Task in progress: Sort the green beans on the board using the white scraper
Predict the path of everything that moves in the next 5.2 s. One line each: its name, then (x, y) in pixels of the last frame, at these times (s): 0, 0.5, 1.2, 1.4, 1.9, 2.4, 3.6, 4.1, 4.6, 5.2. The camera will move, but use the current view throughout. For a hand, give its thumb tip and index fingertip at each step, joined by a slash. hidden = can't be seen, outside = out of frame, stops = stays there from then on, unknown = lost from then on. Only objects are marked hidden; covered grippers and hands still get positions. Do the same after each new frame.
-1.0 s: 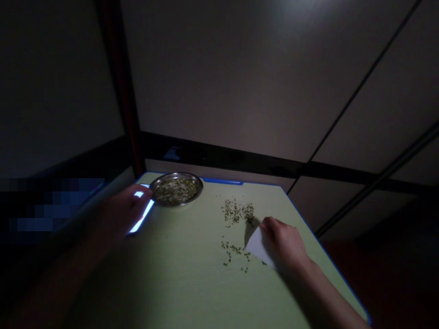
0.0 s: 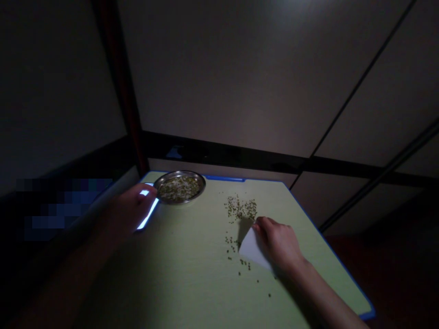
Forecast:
white scraper card: (254, 249) (252, 245) (249, 246) (248, 242) (244, 236) (240, 235) (237, 275) (216, 286) (273, 247) (223, 304)
small scatter of green beans: (238, 259) (238, 259) (238, 259) (238, 259) (238, 259) (238, 259) (236, 292) (240, 304) (240, 304) (239, 324)
right hand: (257, 226)/(258, 229) (255, 222)/(256, 224) (251, 223)/(253, 225) (252, 220)/(254, 222) (247, 214)/(251, 217) (244, 213)/(248, 216) (229, 247)/(236, 247) (206, 260)/(215, 255) (276, 224)/(278, 230) (216, 266)/(225, 266)

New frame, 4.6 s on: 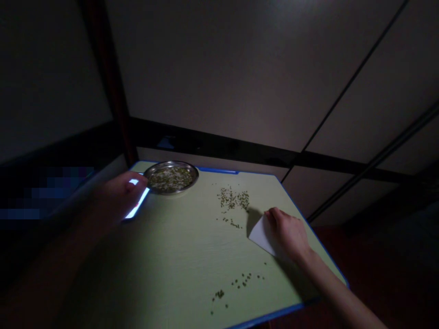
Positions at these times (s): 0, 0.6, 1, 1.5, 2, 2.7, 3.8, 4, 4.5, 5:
white scraper card: (263, 235) (214, 286) (224, 303) (227, 303) (226, 308) (264, 230) (238, 194) (228, 202) (244, 220) (251, 230)
pile of green beans: (233, 198) (233, 198) (233, 198) (233, 198) (233, 198) (233, 198) (229, 201) (224, 213) (222, 225) (222, 225)
small scatter of green beans: (233, 286) (229, 302) (237, 321) (238, 324) outside hidden hidden hidden hidden hidden
right hand: (266, 214)/(268, 219) (207, 252)/(217, 253) (214, 264)/(223, 266) (219, 262)/(227, 265) (219, 267)/(227, 270) (271, 211)/(274, 219) (247, 184)/(249, 188) (236, 189)/(238, 194) (250, 201)/(252, 207) (256, 209)/(259, 216)

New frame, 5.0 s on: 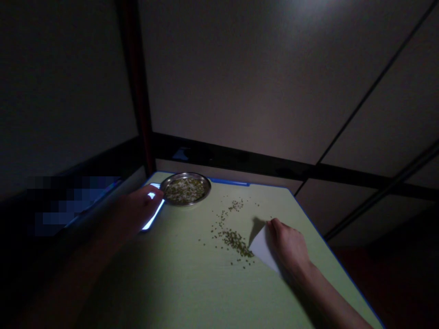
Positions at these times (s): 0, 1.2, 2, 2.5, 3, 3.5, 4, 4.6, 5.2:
white scraper card: (264, 248) (255, 261) (239, 218) (254, 217) (282, 278) (253, 245) (257, 219) (244, 241) (240, 246)
pile of green beans: (234, 241) (229, 232) (233, 249) (233, 249) (233, 249) (236, 210) (236, 201) (230, 207) (230, 207)
right hand: (270, 226)/(273, 233) (256, 242)/(254, 238) (243, 200)/(245, 199) (256, 199)/(257, 197) (272, 253)/(278, 254) (248, 221)/(254, 223) (254, 201)/(259, 200) (240, 214)/(245, 216) (239, 220)/(241, 219)

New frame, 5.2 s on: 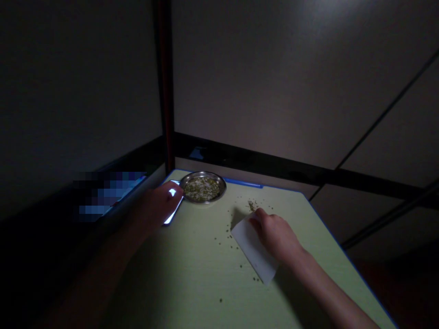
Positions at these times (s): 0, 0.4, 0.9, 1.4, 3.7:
white scraper card: (254, 247) (268, 241) (272, 260) (258, 235) (283, 236)
right hand: (254, 221)/(256, 220) (267, 216)/(270, 218) (275, 227)/(275, 232) (269, 212)/(266, 212) (292, 218)/(290, 217)

